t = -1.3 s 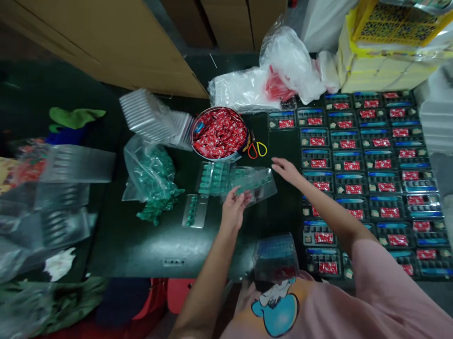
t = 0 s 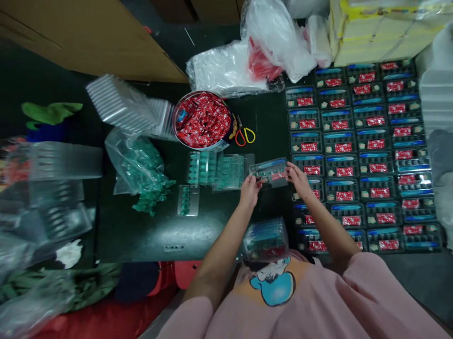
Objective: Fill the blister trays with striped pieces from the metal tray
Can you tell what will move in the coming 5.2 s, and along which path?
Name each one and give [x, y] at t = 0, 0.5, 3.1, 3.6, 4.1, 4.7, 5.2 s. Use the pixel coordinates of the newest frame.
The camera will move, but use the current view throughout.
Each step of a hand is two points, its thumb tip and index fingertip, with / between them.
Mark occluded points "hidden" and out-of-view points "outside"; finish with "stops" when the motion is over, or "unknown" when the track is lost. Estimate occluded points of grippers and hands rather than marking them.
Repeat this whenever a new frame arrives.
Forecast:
stack of filled blister packs: [265, 240] [265, 240] [276, 240] [275, 237] [267, 241] [250, 244] [332, 303]
right hand: [288, 171]/[284, 164] [287, 169]/[283, 160] [274, 237]/[267, 215] [273, 234]/[268, 218] [264, 224]/[271, 225] [262, 231]/[260, 230] [350, 303]/[339, 286]

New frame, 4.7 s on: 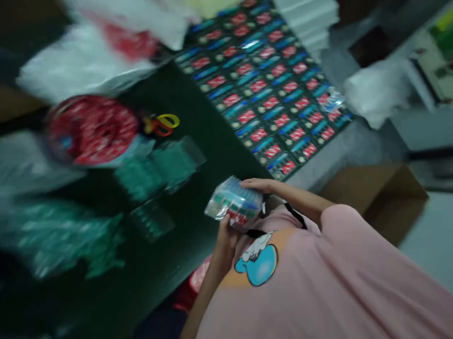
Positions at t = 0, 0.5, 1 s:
stack of filled blister packs: [235, 203] [307, 185] [370, 200]
left hand: [231, 212]/[234, 205] [309, 186]/[304, 182] [388, 199]/[373, 196]
right hand: [238, 186]/[238, 191] [325, 180]/[315, 179] [381, 207]/[366, 198]

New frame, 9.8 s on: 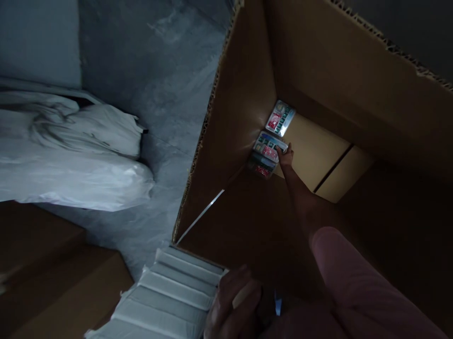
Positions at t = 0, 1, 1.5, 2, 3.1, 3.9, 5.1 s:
right hand: [276, 147]/[286, 142] [339, 218]/[340, 217] unknown

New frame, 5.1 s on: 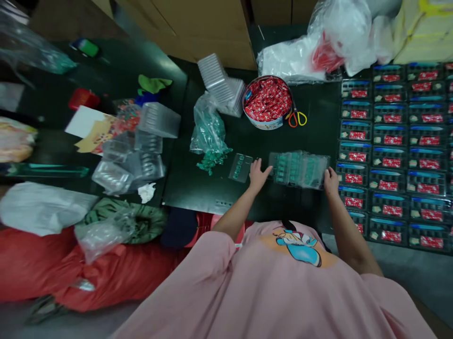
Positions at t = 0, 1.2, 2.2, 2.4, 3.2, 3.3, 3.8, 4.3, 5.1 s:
clear blister lid with green pieces: [241, 168] [313, 210] [343, 214] [338, 213] hidden hidden hidden hidden hidden
blister tray with red packet: [355, 225] [355, 225] [349, 218] stops
left hand: [270, 166]/[260, 159] [326, 233]/[306, 204] [329, 208]/[328, 202] [325, 208]/[325, 200] [287, 177]/[281, 170] [287, 175]/[283, 169] [276, 175]/[277, 176] [270, 179]/[272, 179] [315, 210]/[311, 206]
right hand: [327, 170]/[327, 167] [315, 221]/[310, 223] [357, 219]/[360, 207] [351, 219]/[350, 208] [305, 174]/[302, 166] [300, 171]/[297, 164] [303, 175]/[298, 171] [299, 181]/[292, 176] [329, 200]/[323, 192]

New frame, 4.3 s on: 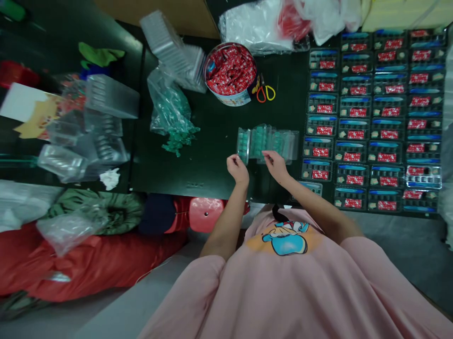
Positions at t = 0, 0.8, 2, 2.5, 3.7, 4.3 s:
clear blister lid with green pieces: hidden [283, 158] [310, 168] [310, 179] [310, 191] [310, 191]
blister tray with red packet: [317, 170] [317, 170] [311, 169] [311, 181] [310, 192] [310, 192]
left hand: [236, 157]/[238, 158] [273, 182]/[272, 180] [300, 174]/[300, 168] [295, 184]/[296, 177] unknown
right hand: [264, 158]/[257, 154] [291, 174]/[289, 167] [323, 169]/[324, 158] [326, 179]/[329, 168] [299, 169]/[295, 163] [286, 173]/[283, 166]

